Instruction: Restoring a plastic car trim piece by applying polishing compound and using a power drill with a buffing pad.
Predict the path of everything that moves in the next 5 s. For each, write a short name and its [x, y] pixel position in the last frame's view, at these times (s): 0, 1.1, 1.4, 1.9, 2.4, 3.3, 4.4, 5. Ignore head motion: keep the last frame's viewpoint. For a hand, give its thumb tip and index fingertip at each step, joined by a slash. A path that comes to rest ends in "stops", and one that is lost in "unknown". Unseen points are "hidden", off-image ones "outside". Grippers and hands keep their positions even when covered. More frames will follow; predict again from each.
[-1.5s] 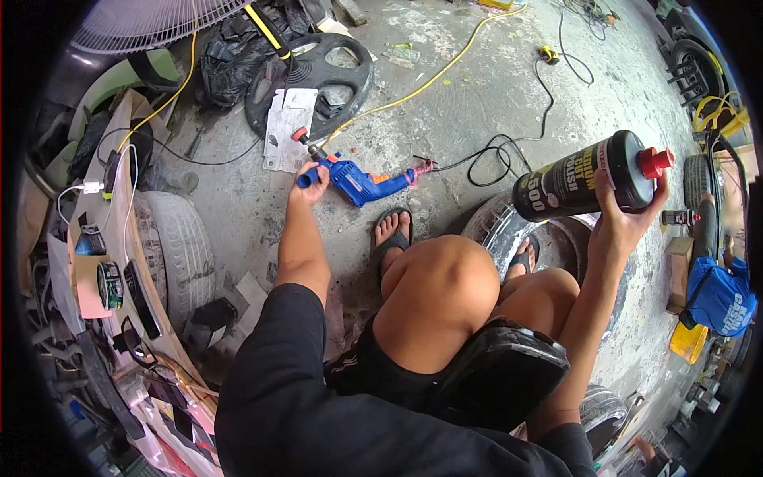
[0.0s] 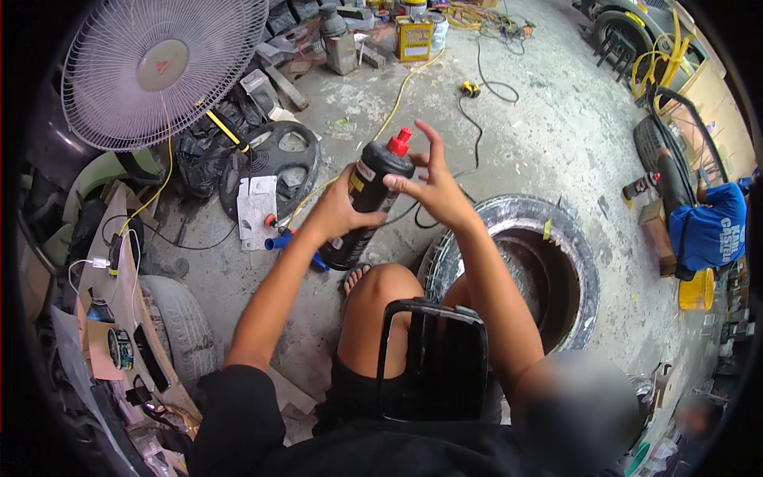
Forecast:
black polish bottle with red cap: [367, 203] [328, 201] [357, 161] [505, 86] [543, 127] [559, 143] [562, 152] [555, 149]
left hand: [384, 218]/[367, 166] [303, 224]/[342, 191] [317, 162]/[369, 134] [403, 162]/[431, 168] [438, 184]/[444, 183] [438, 196]/[453, 185] [439, 192]/[443, 190] [440, 192]/[446, 192]
right hand: [387, 184]/[421, 123] [345, 224]/[343, 207] [368, 182]/[356, 173] [469, 130]/[462, 109] [551, 177]/[501, 121] [562, 152]/[536, 123] [557, 203]/[535, 115] [570, 163]/[537, 125]

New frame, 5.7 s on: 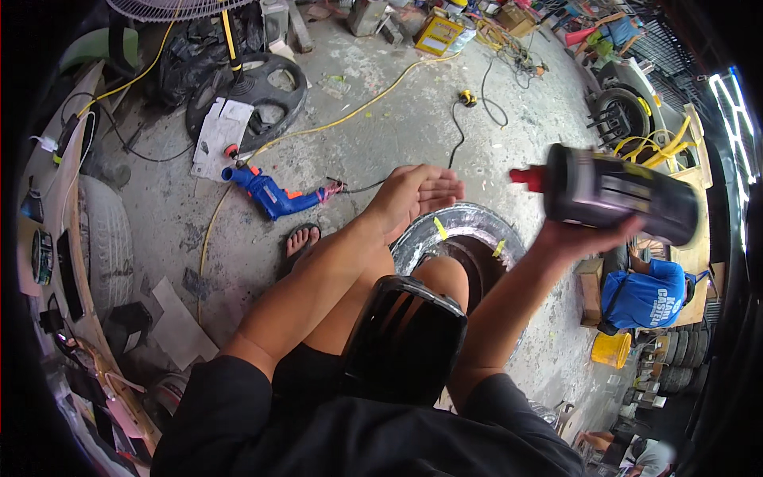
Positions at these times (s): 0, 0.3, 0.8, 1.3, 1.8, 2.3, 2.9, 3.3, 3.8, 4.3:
black polish bottle with red cap: [618, 194] [582, 163] [559, 176] [561, 177] [562, 176] [559, 175] [565, 175] [567, 176] stops
left hand: [433, 168]/[453, 177] [425, 162]/[448, 173] [435, 171]/[457, 177] [445, 182]/[460, 182] [445, 184]/[461, 184] [445, 181]/[462, 182] [441, 172]/[461, 177] [443, 173]/[464, 179] [447, 174]/[467, 181] [466, 170]/[476, 166]
right hand: [643, 219]/[631, 172] [575, 168]/[589, 149] [579, 183]/[561, 156] [577, 183]/[559, 156] [577, 182]/[562, 158] [578, 185]/[563, 157] [580, 187]/[565, 156] [582, 188]/[567, 160] [591, 195]/[572, 158] [631, 231]/[612, 156]

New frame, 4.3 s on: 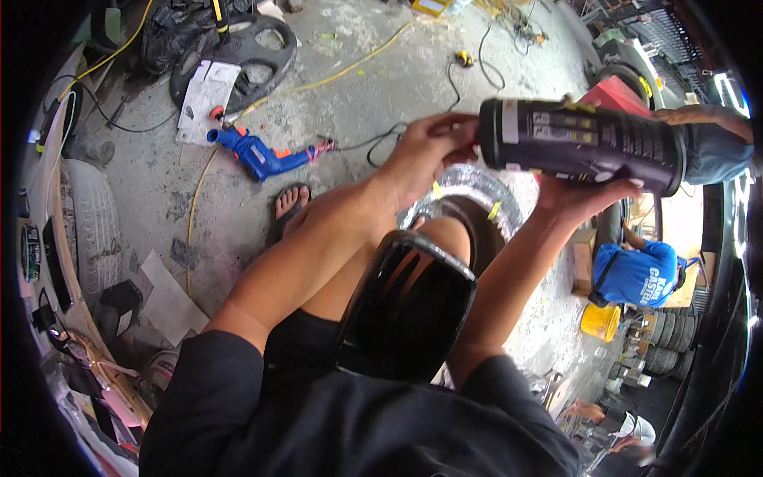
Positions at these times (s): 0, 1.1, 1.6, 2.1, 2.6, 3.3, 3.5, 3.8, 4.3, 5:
black polish bottle with red cap: [578, 144] [589, 165] [581, 177] [583, 182] [586, 186] [574, 185] [571, 183] [570, 182] [560, 180] [505, 169]
left hand: [471, 124]/[481, 120] [447, 118]/[475, 132] [466, 133]/[484, 131] [473, 142]/[488, 140] [480, 149]/[494, 149] [466, 153]/[493, 149] [466, 153]/[492, 150] [464, 152]/[490, 149] [455, 143]/[484, 139] [511, 242]/[512, 82]
right hand: [642, 203]/[623, 125] [664, 210]/[652, 155] [642, 217]/[630, 175] [641, 224]/[632, 183] [639, 229]/[631, 186] [626, 224]/[618, 184] [625, 223]/[618, 185] [623, 222]/[614, 182] [610, 217]/[599, 177] [541, 157]/[511, 115]

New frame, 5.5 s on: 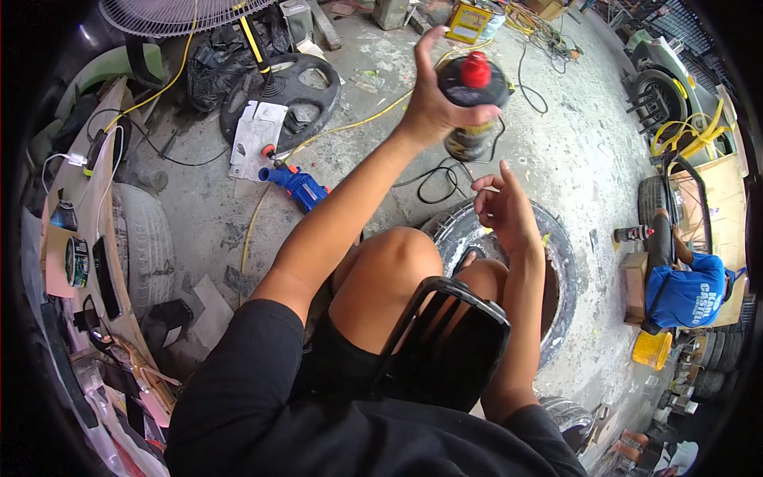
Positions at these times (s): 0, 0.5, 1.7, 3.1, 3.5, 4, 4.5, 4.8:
black polish bottle with red cap: [473, 107] [361, 125] [364, 155] stops
black plastic mirror housing trim: [441, 346] [441, 346] [441, 346] [375, 322] [367, 320] [365, 316] stops
left hand: [499, 119]/[447, 37] [380, 118]/[343, 84] [334, 215]/[358, 161] [372, 281]/[391, 264] [362, 276]/[385, 262] [358, 275]/[378, 262] [356, 278]/[379, 265] [355, 287]/[378, 276]
right hand: [510, 162]/[480, 187] [492, 167]/[478, 186] [537, 274]/[522, 278] [416, 250]/[372, 261] [404, 248]/[370, 263] [396, 248]/[366, 266] [393, 249]/[366, 260] [395, 249]/[367, 249]

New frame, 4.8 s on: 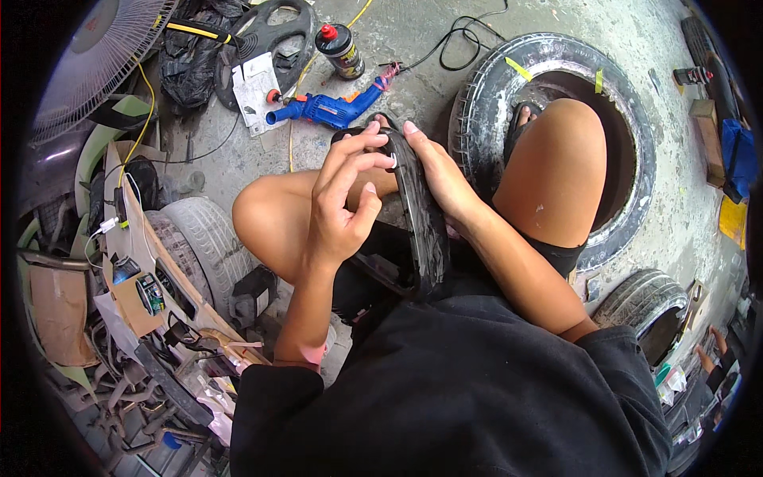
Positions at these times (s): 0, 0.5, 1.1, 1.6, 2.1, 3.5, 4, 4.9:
left hand: [368, 186]/[388, 163] [378, 214]/[397, 200] [375, 217]/[396, 200] [371, 210]/[398, 185] [357, 201]/[376, 167] [360, 197]/[378, 168] [345, 188]/[363, 158] [357, 213]/[372, 165]
right hand: [410, 128]/[387, 140] [411, 128]/[384, 139] [411, 127]/[387, 135] [410, 127]/[383, 145] [398, 139]/[380, 146] [389, 137]/[378, 137] [389, 136]/[372, 147] [391, 137]/[377, 136]

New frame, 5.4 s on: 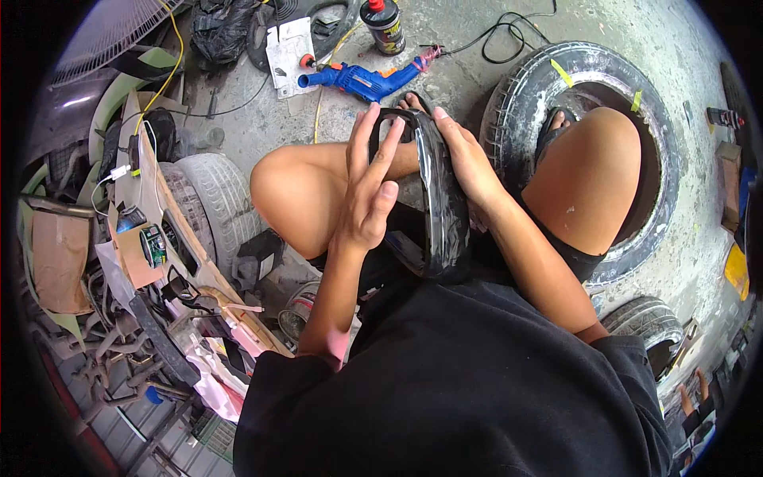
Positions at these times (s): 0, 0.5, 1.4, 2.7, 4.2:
left hand: [394, 189]/[400, 122] [409, 203]/[407, 115] [374, 185]/[403, 116] [384, 166]/[411, 121] [404, 188]/[422, 137]

